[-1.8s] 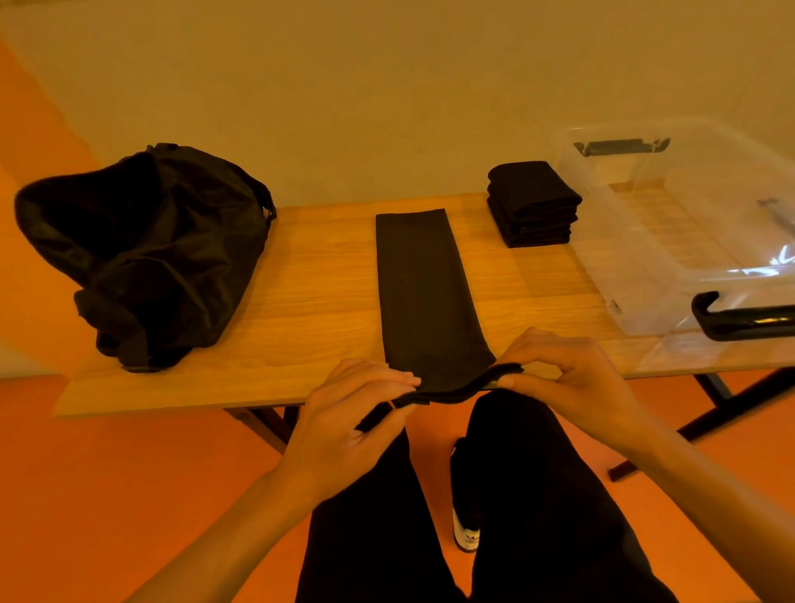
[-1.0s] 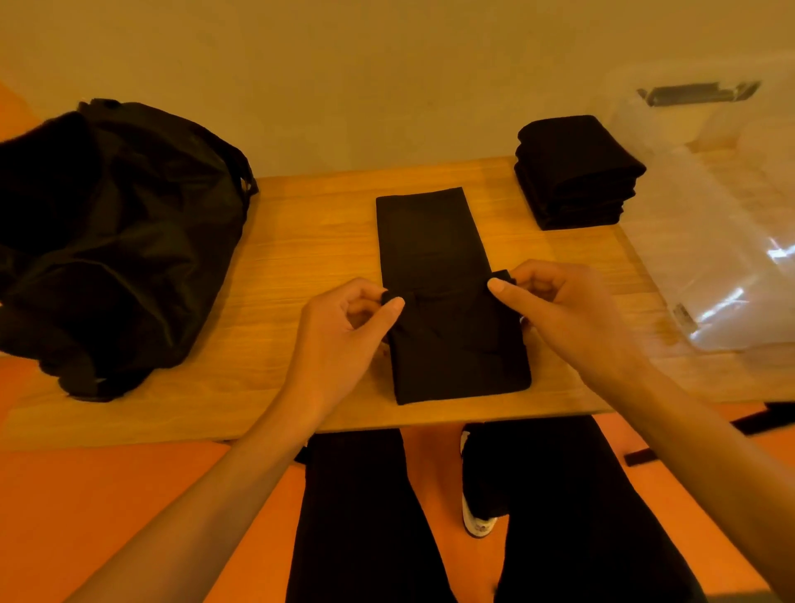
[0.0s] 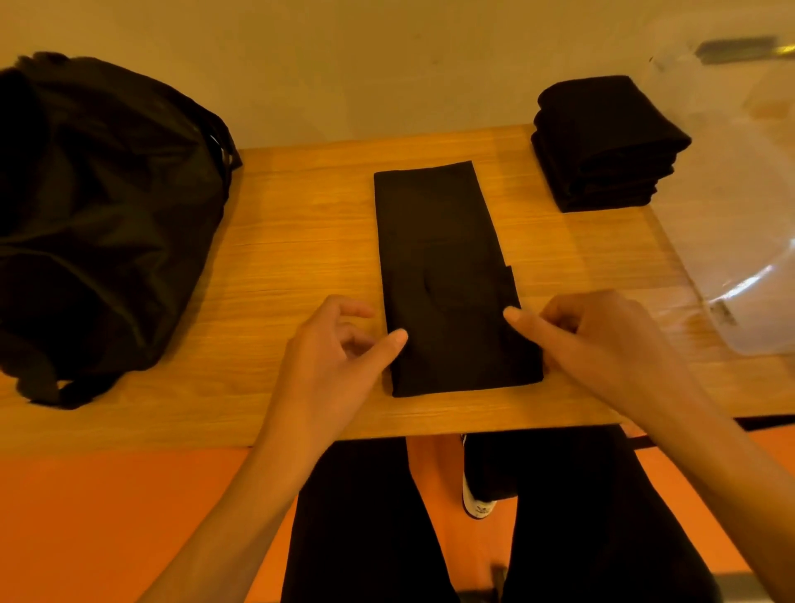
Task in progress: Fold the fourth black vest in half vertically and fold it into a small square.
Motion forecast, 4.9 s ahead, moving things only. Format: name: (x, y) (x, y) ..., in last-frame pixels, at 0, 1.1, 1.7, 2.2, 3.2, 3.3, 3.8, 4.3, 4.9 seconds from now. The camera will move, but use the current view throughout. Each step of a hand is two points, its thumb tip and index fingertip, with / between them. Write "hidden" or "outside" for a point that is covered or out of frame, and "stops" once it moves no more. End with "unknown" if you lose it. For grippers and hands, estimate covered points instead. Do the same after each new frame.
black vest: (450, 281) (449, 290) (448, 287) (448, 289) (449, 298) (452, 302) stops
left hand: (406, 327)/(380, 308) (410, 392)/(391, 374) (460, 340)/(413, 270) (443, 341)/(395, 269) (404, 210)/(377, 192) (408, 184)/(379, 178) (399, 184)/(391, 154) (399, 186)/(398, 156) (410, 189)/(401, 157)
right hand: (511, 311)/(529, 344) (516, 362)/(533, 383) (470, 322)/(488, 257) (491, 317)/(499, 254) (476, 182)/(488, 155) (464, 176)/(476, 150) (461, 171)/(469, 173) (458, 175)/(461, 160) (463, 186)/(470, 178)

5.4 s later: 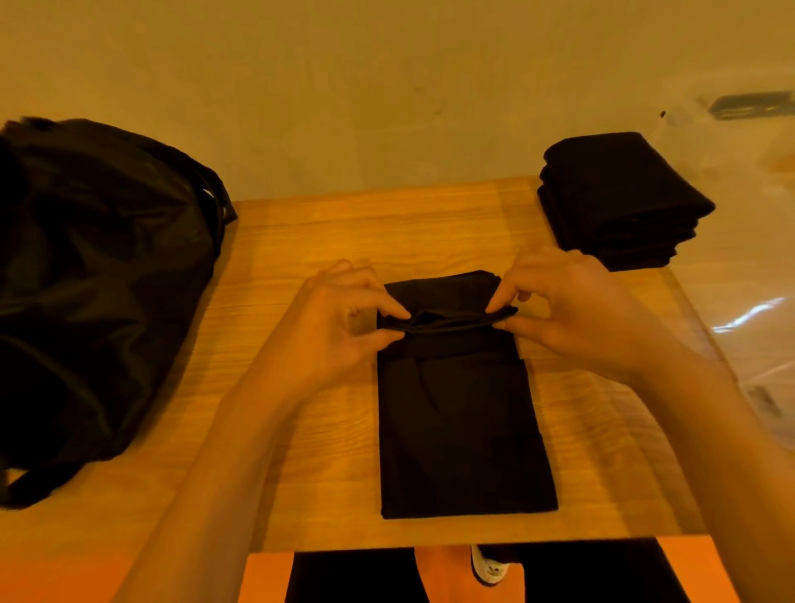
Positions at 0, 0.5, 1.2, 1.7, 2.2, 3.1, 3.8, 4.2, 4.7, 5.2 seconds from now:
black vest: (457, 392) (458, 397) (457, 395) (456, 395) (456, 411) stops
left hand: (406, 334)/(412, 312) (394, 350)/(411, 336) (378, 323)/(369, 280) (404, 452)/(391, 477) (405, 489)/(396, 516) (433, 493)/(397, 394) (420, 356)/(406, 302) (392, 389)/(394, 360) (392, 371)/(400, 359) (391, 367)/(399, 355)
right hand: (496, 325)/(484, 312) (507, 351)/(481, 339) (518, 337)/(517, 312) (532, 439)/(541, 462) (539, 470)/(554, 506) (509, 447)/(513, 365) (488, 299)/(468, 252) (512, 375)/(494, 343) (515, 362)/(496, 332) (515, 345)/(504, 338)

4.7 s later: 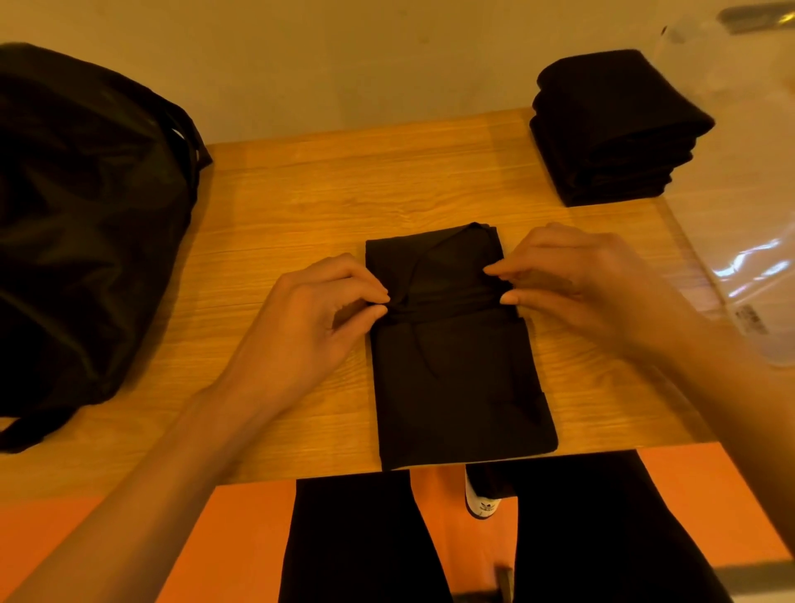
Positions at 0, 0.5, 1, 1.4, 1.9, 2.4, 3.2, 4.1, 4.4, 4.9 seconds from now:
black vest: (452, 346) (452, 345) (453, 347) (455, 348) (455, 349) (445, 347) (449, 344) (456, 374) (449, 341) (445, 325)
left hand: (383, 309)/(391, 298) (383, 306)/(390, 294) (387, 313)/(389, 313) (428, 280)/(428, 220) (429, 305)/(415, 221) (447, 370)/(422, 279) (394, 457)/(412, 418) (393, 424)/(393, 391) (374, 300)/(383, 281) (377, 274)/(381, 279)
right hand: (508, 296)/(489, 268) (508, 278)/(497, 274) (503, 296)/(494, 289) (462, 269)/(452, 211) (445, 282)/(434, 214) (455, 335)/(454, 262) (525, 458)/(512, 400) (569, 394)/(548, 352) (509, 281)/(497, 239) (482, 260)/(475, 252)

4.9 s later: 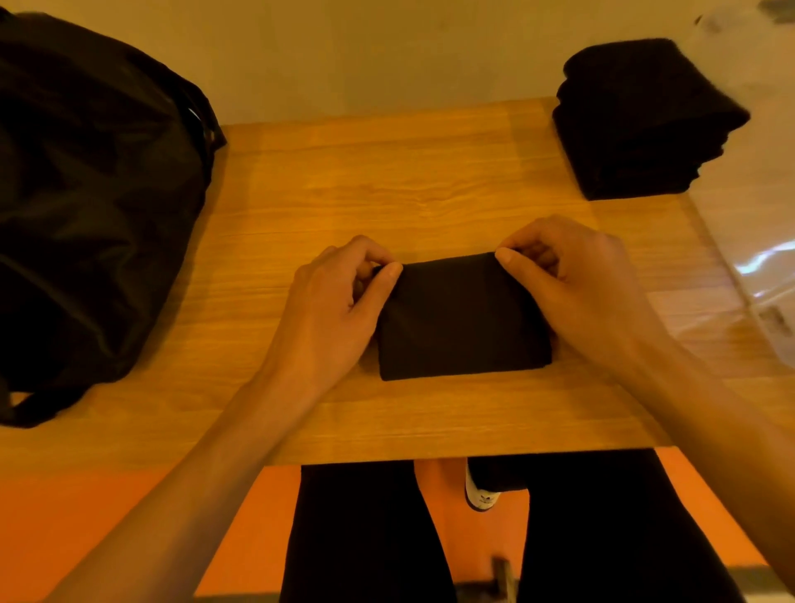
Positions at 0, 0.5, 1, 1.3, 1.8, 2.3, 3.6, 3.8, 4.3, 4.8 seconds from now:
black vest: (460, 317) (460, 316) (454, 318) (465, 317) (460, 316) (464, 318) (478, 326) (497, 337) (612, 286) (617, 288)
left hand: (394, 262)/(397, 268) (386, 238)/(387, 234) (424, 318)/(395, 239) (441, 290)/(402, 199) (486, 316)/(446, 236) (450, 313)/(422, 236) (510, 302)/(503, 285) (486, 321)/(492, 276) (624, 224)/(623, 197) (620, 354)/(650, 242)
right hand: (502, 251)/(495, 243) (516, 250)/(512, 236) (472, 314)/(478, 240) (507, 274)/(510, 209) (479, 282)/(482, 221) (503, 278)/(512, 220) (536, 299)/(529, 276) (557, 308)/(556, 299) (700, 283)/(717, 272) (632, 337)/(658, 278)

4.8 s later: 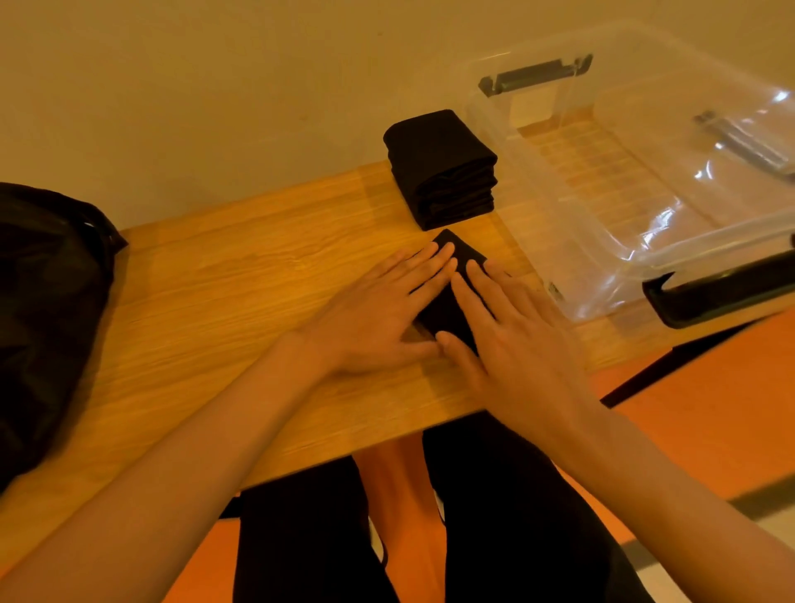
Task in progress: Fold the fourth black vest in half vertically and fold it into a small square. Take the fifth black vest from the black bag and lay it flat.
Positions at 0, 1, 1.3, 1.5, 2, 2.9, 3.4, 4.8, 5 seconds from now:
black vest: (447, 293) (493, 262) (494, 255) (494, 256) (498, 261) (386, 222) stops
left hand: (451, 342)/(455, 255) (465, 314)/(479, 243) (466, 301)/(479, 235) (465, 302)/(479, 236) (493, 285)/(504, 228) (298, 320)/(294, 261) outside outside outside
right hand: (446, 327)/(466, 279) (457, 340)/(490, 284) (455, 323)/(485, 273) (464, 325)/(488, 276) (461, 338)/(490, 281) (333, 348)/(362, 270) outside/(53, 229) outside outside

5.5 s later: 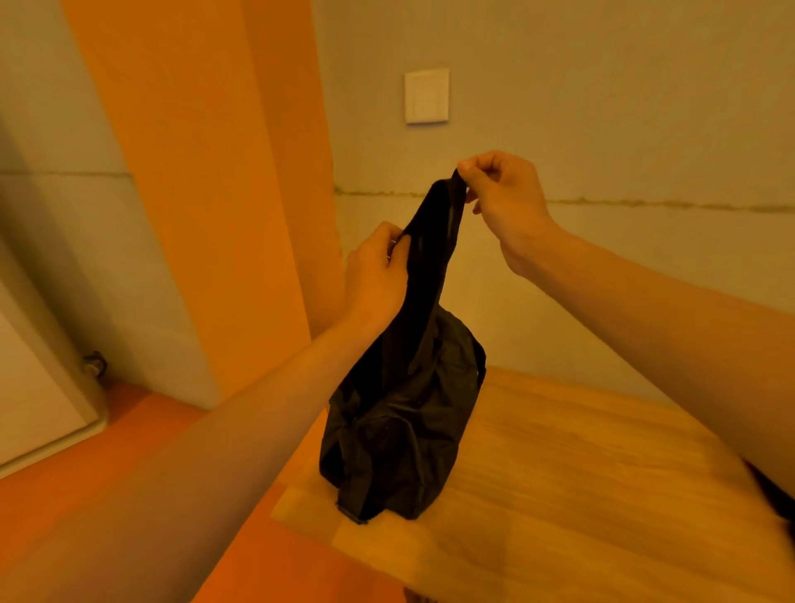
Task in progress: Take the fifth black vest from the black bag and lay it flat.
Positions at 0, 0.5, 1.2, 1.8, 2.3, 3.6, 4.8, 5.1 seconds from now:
black vest: (420, 280) (401, 266) (509, 174) (589, 383) (638, 447) (678, 506) (723, 526) (740, 554)
left hand: (404, 237)/(411, 253) (378, 142)/(402, 150) (479, 233)/(465, 191) (593, 251)/(598, 264) (541, 405)/(541, 414) (649, 265)/(657, 259) (592, 324)/(599, 324) (782, 334)/(763, 339)
right hand: (464, 166)/(457, 174) (416, 224)/(423, 218) outside (609, 288)/(607, 300) (772, 349)/(769, 359) (630, 409)/(637, 359) outside (772, 312)/(786, 298)

